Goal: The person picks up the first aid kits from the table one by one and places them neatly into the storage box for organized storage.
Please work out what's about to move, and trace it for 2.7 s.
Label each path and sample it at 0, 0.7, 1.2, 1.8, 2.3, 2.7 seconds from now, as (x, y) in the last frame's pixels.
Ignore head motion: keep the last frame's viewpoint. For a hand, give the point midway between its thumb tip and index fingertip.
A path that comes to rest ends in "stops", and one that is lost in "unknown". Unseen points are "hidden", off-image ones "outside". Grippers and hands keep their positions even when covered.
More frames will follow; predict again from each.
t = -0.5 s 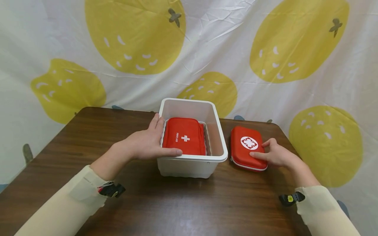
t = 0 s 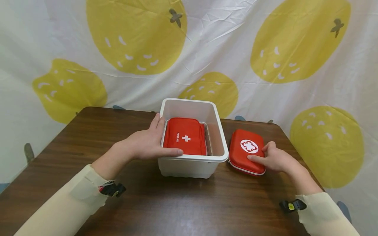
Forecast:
right hand: (256, 152) (256, 134) (251, 141) (249, 126) (246, 129) (248, 126)

